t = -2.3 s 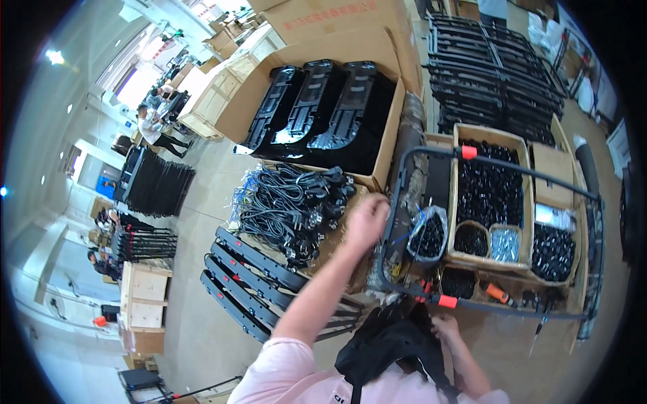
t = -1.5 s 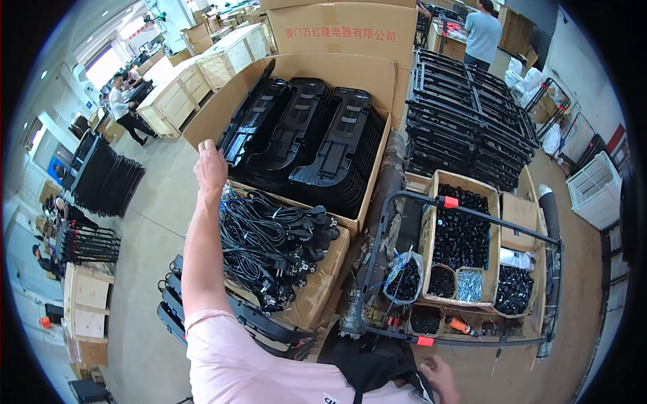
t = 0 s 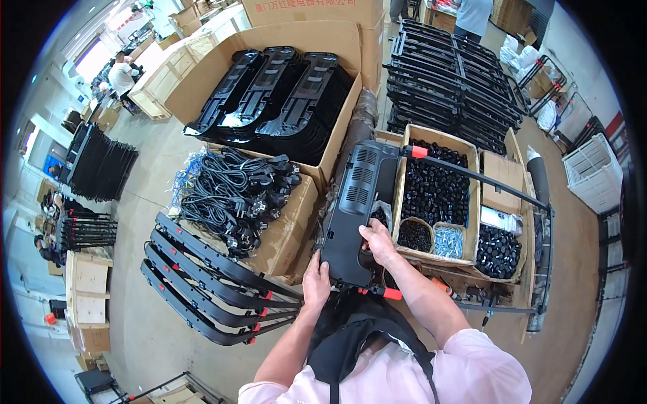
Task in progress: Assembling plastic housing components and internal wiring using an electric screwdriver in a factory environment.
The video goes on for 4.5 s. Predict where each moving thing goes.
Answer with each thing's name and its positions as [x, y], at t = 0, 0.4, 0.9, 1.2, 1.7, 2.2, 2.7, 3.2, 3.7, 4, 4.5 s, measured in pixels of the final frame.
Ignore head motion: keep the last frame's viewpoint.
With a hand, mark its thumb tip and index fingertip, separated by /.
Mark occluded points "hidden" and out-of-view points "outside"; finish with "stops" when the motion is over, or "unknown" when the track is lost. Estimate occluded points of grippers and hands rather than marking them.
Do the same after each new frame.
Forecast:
orange electric screwdriver: [441, 286] [441, 286] [441, 286] [441, 286] [441, 286] [452, 285] [458, 324] [492, 321] [439, 302] [418, 278] [368, 195]
handful of small black screws: hidden hidden hidden hidden hidden [401, 281] [410, 278] [420, 274] [385, 273] [374, 261] [364, 248]
left hand: [324, 264]/[317, 251] [325, 260]/[315, 246] [397, 284]/[407, 282] [387, 288]/[400, 286] [398, 277]/[394, 278] [410, 277]/[405, 284] [420, 276]/[414, 280] [425, 260]/[428, 267] [378, 258]/[387, 260] [364, 245]/[375, 245] [357, 230]/[370, 232]
right hand: [360, 226]/[359, 226] [372, 227]/[375, 222] [448, 312]/[442, 310] [424, 339]/[420, 338] [421, 287]/[417, 287] [433, 277]/[431, 282] [434, 321]/[437, 316] [460, 315]/[479, 296] [422, 299]/[432, 274] [405, 279]/[414, 251] [361, 206]/[368, 181]

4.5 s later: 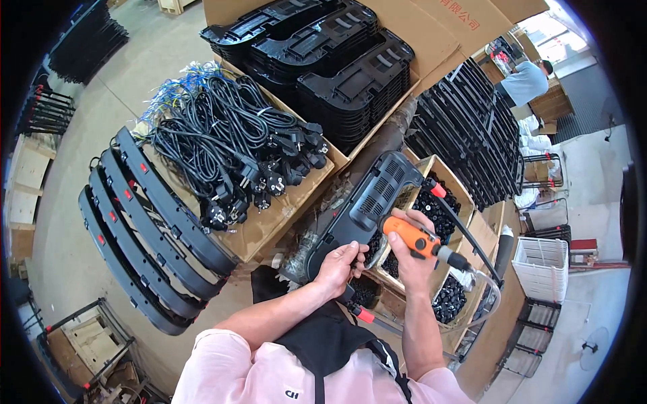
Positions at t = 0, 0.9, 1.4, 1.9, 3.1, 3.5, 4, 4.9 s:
black vented plastic housing cover: [362, 214] [362, 214] [355, 221] [354, 224] [360, 224] [373, 222] [363, 215] [362, 217]
orange electric screwdriver: [414, 238] [386, 200] [381, 202] [381, 201] [380, 206] [406, 214] [390, 205] [386, 198]
left hand: [355, 244]/[367, 250] [357, 246]/[368, 251] [340, 257]/[350, 256] [337, 257]/[327, 251] [345, 264]/[341, 263] [345, 272]/[341, 269] [342, 255]/[337, 255] [339, 257]/[337, 254]
right hand: [391, 237]/[408, 214] [370, 211]/[380, 189] [367, 211]/[376, 187] [371, 211]/[377, 187] [374, 220]/[378, 194] [395, 228]/[406, 199] [381, 216]/[392, 191] [382, 211]/[391, 188]

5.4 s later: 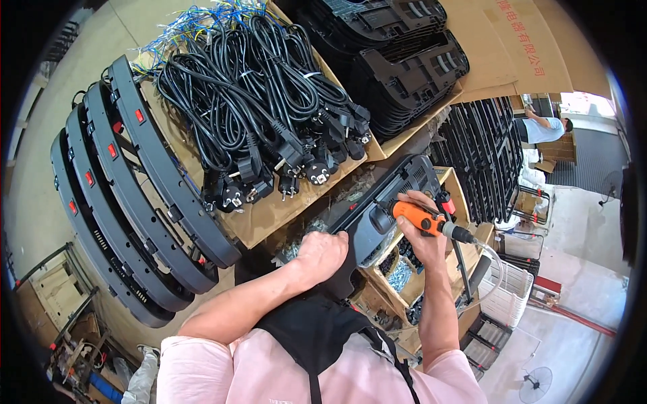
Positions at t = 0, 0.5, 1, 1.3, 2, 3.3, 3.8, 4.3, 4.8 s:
orange electric screwdriver: [422, 219] [423, 208] [417, 206] [446, 247] [402, 339] [372, 338] [365, 333] [376, 336] [384, 336]
handful of small black screws: hidden hidden hidden [306, 278] [339, 328] [322, 312] [317, 311] [316, 306] [317, 303]
left hand: [337, 247]/[335, 243] [318, 265]/[307, 238] [313, 259]/[305, 237] [305, 263]/[313, 261] [346, 314]/[348, 319] [328, 295]/[335, 305] [328, 299]/[329, 302] [324, 290]/[326, 299] [325, 286]/[330, 294]
right hand: [400, 219]/[411, 193] [403, 211]/[409, 188] [398, 213]/[404, 189] [428, 247]/[441, 221] [391, 340]/[404, 321] [357, 336]/[372, 319] [349, 330]/[360, 316] [356, 332]/[371, 313] [368, 336]/[385, 313]

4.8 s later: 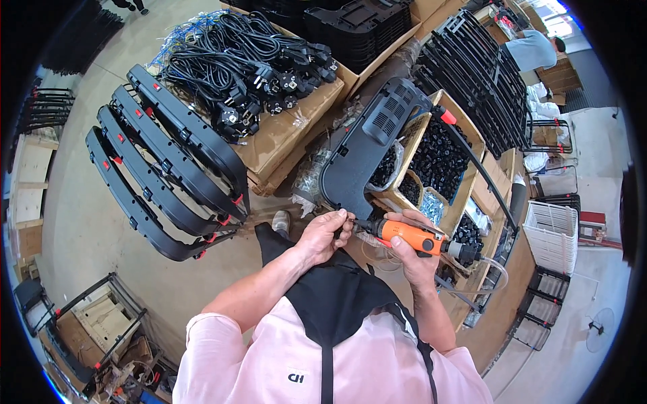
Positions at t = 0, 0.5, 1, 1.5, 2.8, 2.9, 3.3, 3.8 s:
orange electric screwdriver: [412, 238] [408, 234] [383, 226] [374, 222] [378, 167] [374, 165] [373, 165] [395, 162]
handful of small black screws: [340, 231] [338, 230] [331, 240] [327, 239] [347, 216] [343, 215] [336, 213] hidden
left hand: [343, 210]/[350, 218] [342, 211]/[352, 218] [332, 219]/[344, 223] [328, 218]/[338, 222] [346, 195]/[355, 202] [346, 195]/[354, 202] [341, 192]/[349, 195] [334, 174]/[340, 178]
right hand: [393, 240]/[406, 211] [387, 237]/[400, 208] [361, 228]/[370, 203] [353, 223]/[356, 203] [356, 171]/[366, 144] [353, 170]/[362, 145] [350, 170]/[355, 152] [369, 165]/[380, 139]

